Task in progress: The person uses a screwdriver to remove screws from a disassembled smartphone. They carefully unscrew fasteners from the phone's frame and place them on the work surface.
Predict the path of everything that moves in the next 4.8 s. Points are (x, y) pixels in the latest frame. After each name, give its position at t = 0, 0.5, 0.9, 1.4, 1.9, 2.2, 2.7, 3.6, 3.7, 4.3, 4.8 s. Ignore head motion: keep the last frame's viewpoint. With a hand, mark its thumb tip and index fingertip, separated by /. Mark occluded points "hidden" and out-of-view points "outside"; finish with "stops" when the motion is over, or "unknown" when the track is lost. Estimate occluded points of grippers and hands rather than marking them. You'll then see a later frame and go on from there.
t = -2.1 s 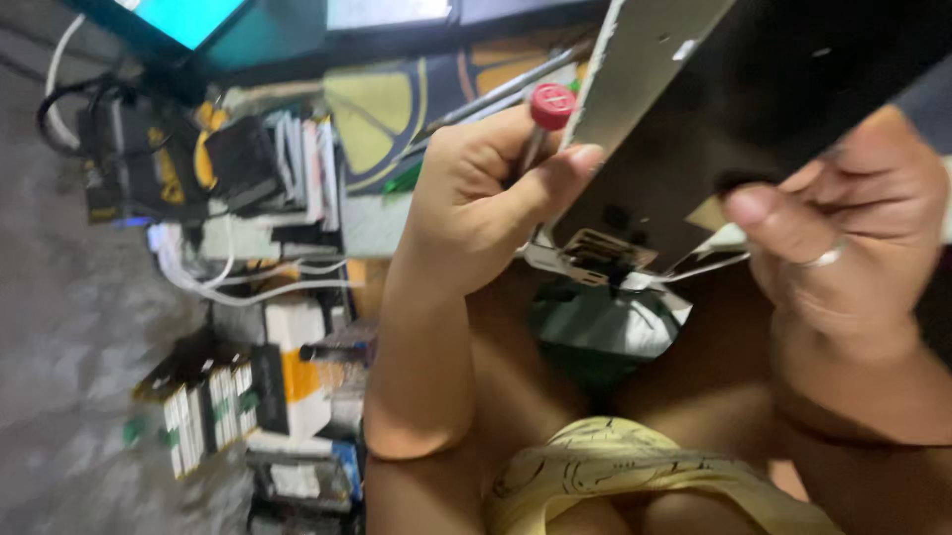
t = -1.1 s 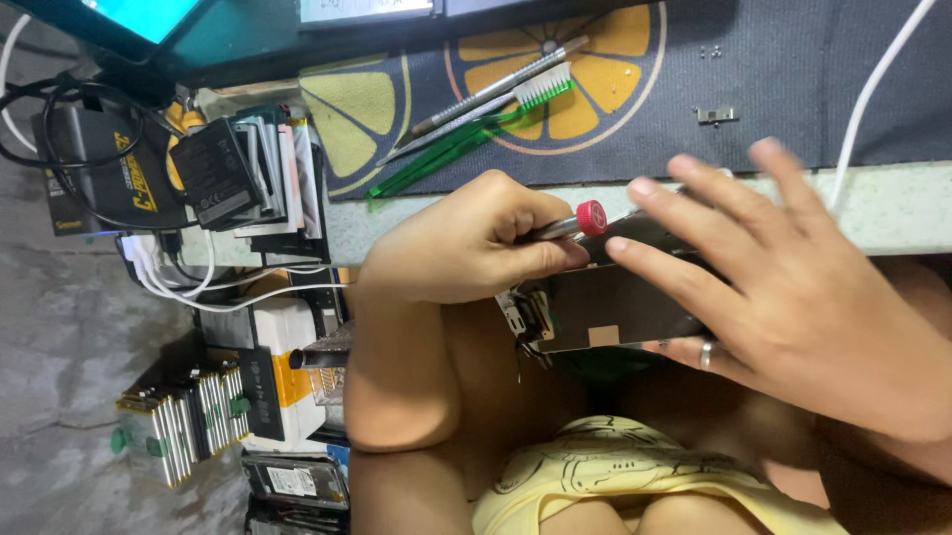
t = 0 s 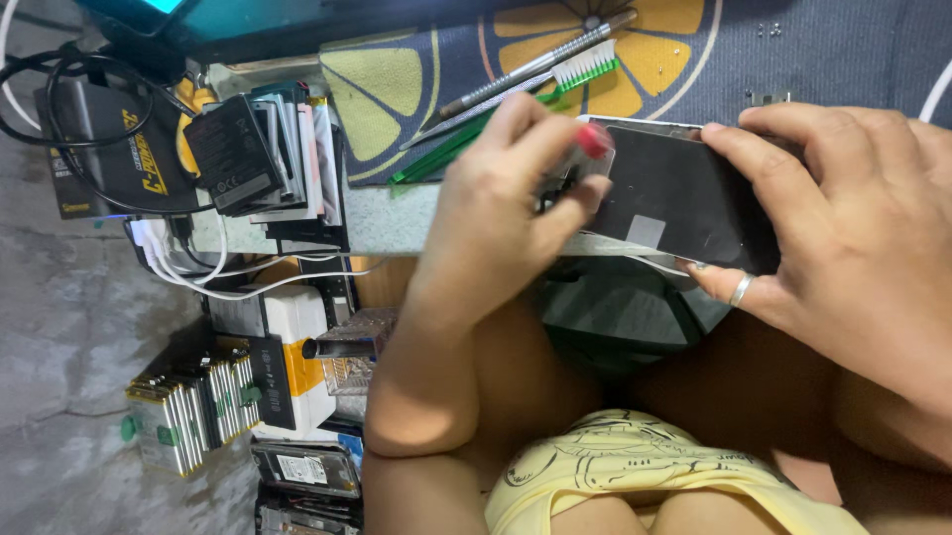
red-capped precision screwdriver: (565, 163) (527, 157) (525, 154) (521, 153) (519, 153) (517, 154) (518, 156) (516, 154) (516, 155) (510, 149) (506, 148)
left hand: (606, 181)/(594, 137) (555, 178)/(560, 134) (555, 179)/(562, 138) (556, 182)/(558, 143) (559, 186)/(551, 149) (558, 187)/(550, 150) (557, 185)/(554, 150) (556, 189)/(550, 152) (554, 190)/(549, 153) (549, 184)/(548, 148) (545, 183)/(543, 152)
right hand: (710, 268)/(720, 135) (703, 272)/(713, 141) (707, 262)/(704, 146) (712, 266)/(710, 144) (713, 270)/(712, 143) (712, 274)/(715, 144) (703, 273)/(699, 159) (708, 277)/(710, 148) (709, 276)/(707, 148) (697, 272)/(699, 151) (685, 271)/(691, 164)

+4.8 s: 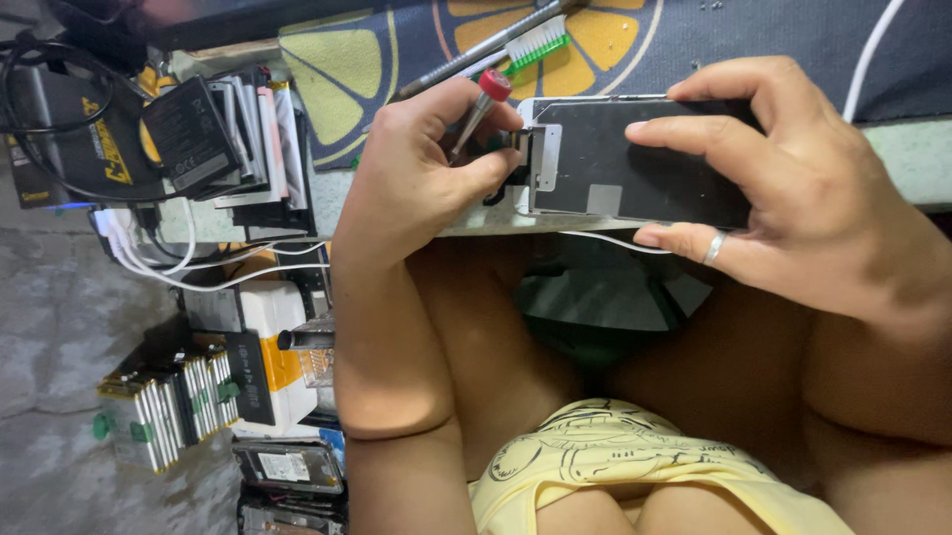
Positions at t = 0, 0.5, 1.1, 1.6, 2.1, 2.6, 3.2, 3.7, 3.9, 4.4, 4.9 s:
right hand: (648, 239)/(646, 130) (651, 234)/(648, 128) (646, 229)/(652, 119) (647, 226)/(646, 125) (649, 234)/(656, 123) (655, 238)/(663, 130) (649, 232)/(674, 129) (646, 235)/(661, 136) (645, 237)/(661, 134) (647, 238)/(661, 141) (648, 254)/(642, 150)

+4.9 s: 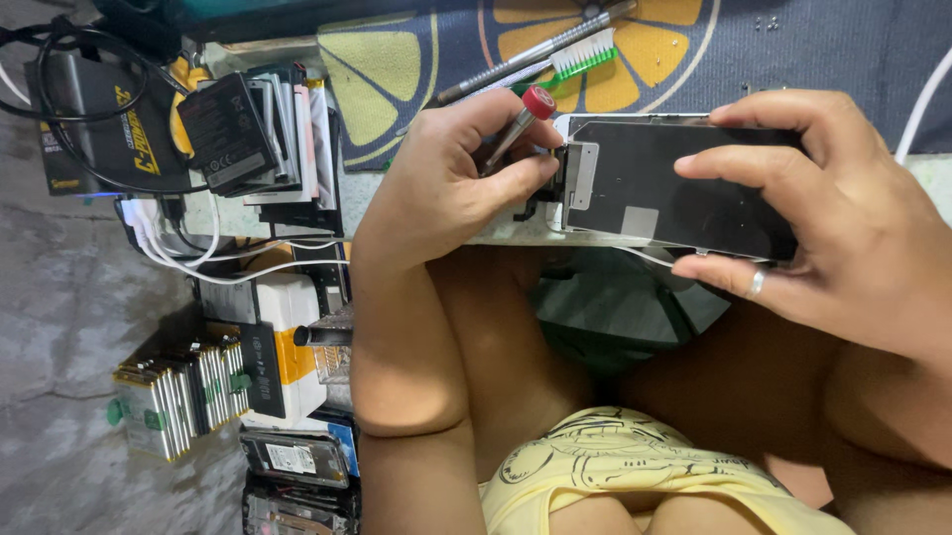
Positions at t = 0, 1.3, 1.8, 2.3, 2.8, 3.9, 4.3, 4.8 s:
red-capped precision screwdriver: (509, 138) (499, 152) (381, 188) (453, 117) (415, 1) (421, 6) (442, 22) (453, 1)
white phone screen assembly with dark backplate: (681, 183) (688, 181) (725, 152) (725, 132) (717, 153) (721, 120) (715, 127) (709, 144)
left hand: (549, 166)/(549, 142) (555, 173)/(553, 135) (355, 200)/(433, 152) (447, 129)/(417, 80) outside outside (443, 8)/(363, 0) outside
right hand: (686, 270)/(693, 164) (696, 247)/(708, 154) (733, 220)/(750, 155) (744, 193)/(737, 153) (735, 204)/(728, 157) (726, 185)/(707, 130) (728, 179)/(703, 132) (721, 187)/(701, 155)

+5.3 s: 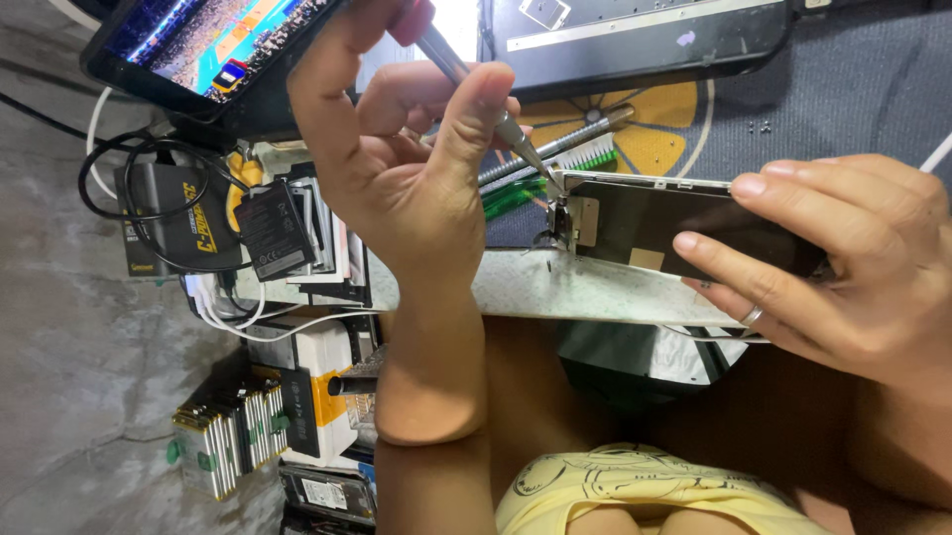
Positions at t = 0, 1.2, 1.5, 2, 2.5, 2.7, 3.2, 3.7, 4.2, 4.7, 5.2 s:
red-capped precision screwdriver: (483, 101) (510, 94) (498, 109) (538, 101) (538, 96) (532, 99) (535, 97) (535, 97) (522, 85) (500, 82) (436, 110)
white phone screen assembly with dark backplate: (689, 227) (685, 227) (685, 228) (688, 212) (694, 207) (693, 207) (694, 209) (697, 204) (696, 199) (701, 195) (709, 229)
left hand: (500, 82)/(382, 28) (535, 88)/(444, 45) (526, 116)/(408, 43) (549, 128)/(476, 73) (582, 122)/(481, 27) (567, 112)/(475, 10) (555, 110)/(476, 60) (572, 122)/(479, 43) (555, 106)/(462, 31) (539, 101)/(400, 52) (488, 122)/(270, 54)
right hand: (706, 266)/(680, 239) (699, 267)/(675, 244) (710, 249)/(688, 250) (715, 229)/(696, 232) (713, 228)/(698, 229) (717, 230)/(696, 233) (715, 232)/(697, 234) (717, 236)/(693, 228) (713, 236)/(691, 219) (716, 234)/(698, 215) (716, 280)/(711, 232)

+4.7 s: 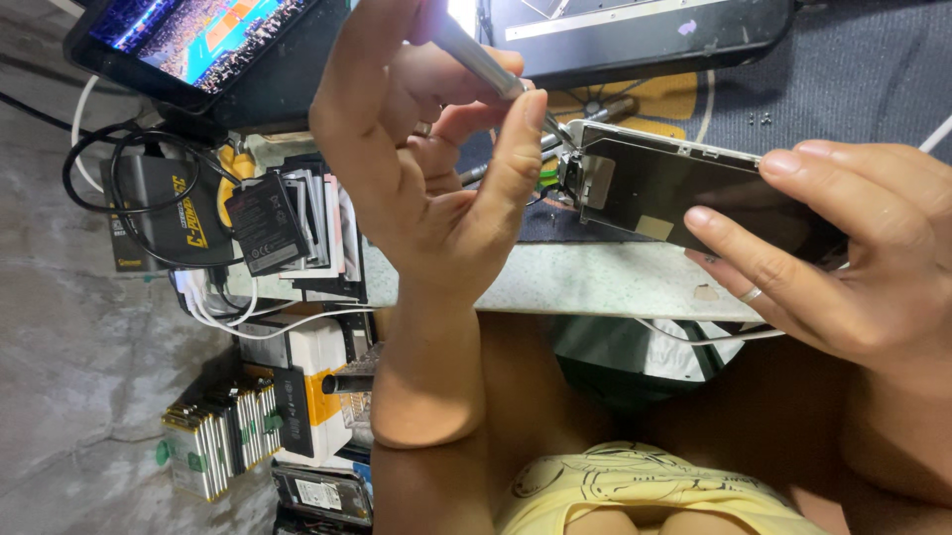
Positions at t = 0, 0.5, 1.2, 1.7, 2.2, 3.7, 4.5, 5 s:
red-capped precision screwdriver: (498, 77) (433, 105) (450, 96) (467, 93) (478, 92) (496, 93) (527, 96) (503, 101)
white phone screen assembly with dark backplate: (699, 193) (706, 228) (675, 241) (669, 243) (676, 270) (630, 255) stops
tiny screw: hidden (566, 161) (578, 169) (580, 164) (590, 161) (608, 173) (636, 178) (738, 145)
left hand: (537, 97)/(396, 44) (485, 118)/(262, 45) (498, 98)/(333, 62) (505, 118)/(349, 53) (518, 104)/(373, 53) (532, 113)/(385, 34) (567, 124)/(422, 36) (549, 120)/(398, 38)
right hand: (713, 233)/(697, 214) (713, 280)/(709, 231) (688, 306)/(671, 227) (676, 307)/(663, 236) (692, 327)/(681, 266) (644, 349)/(642, 245) (642, 204)/(656, 171) (724, 171)/(735, 158)

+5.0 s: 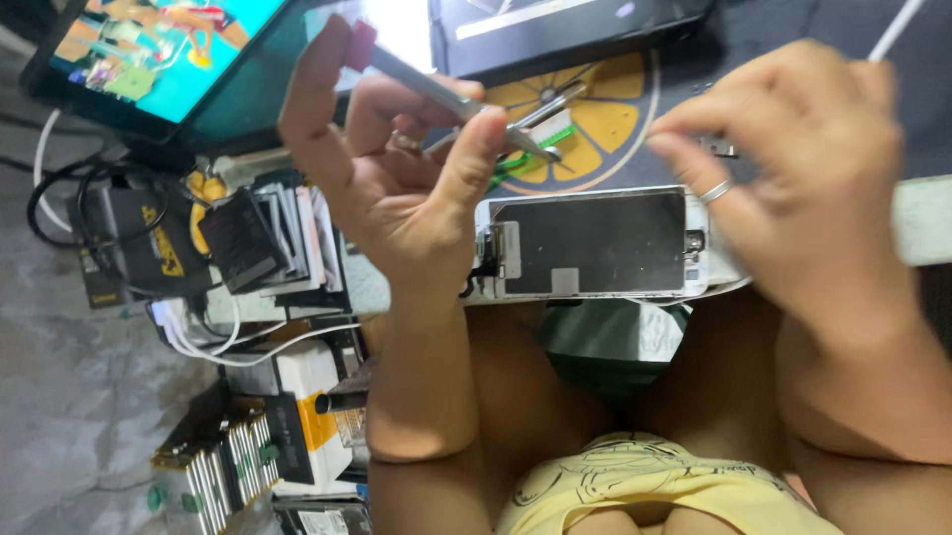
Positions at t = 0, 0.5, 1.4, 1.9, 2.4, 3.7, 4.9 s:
red-capped precision screwdriver: (454, 101) (458, 91) (372, 119) (466, 241) (469, 239) (501, 211) (505, 218)
tiny screw: (686, 126) (758, 99) (754, 107) stops
left hand: (500, 117)/(343, 48) (491, 110)/(334, 40) (412, 133)/(235, 45) (498, 277)/(487, 222) (489, 259)/(473, 230) (517, 294)/(501, 197) (531, 299)/(504, 189)
right hand: (680, 153)/(689, 139) (788, 136)/(790, 116) (668, 281)/(685, 202) (623, 302)/(617, 224) (627, 296)/(613, 200) (693, 255)/(687, 199) (665, 298)/(662, 256)

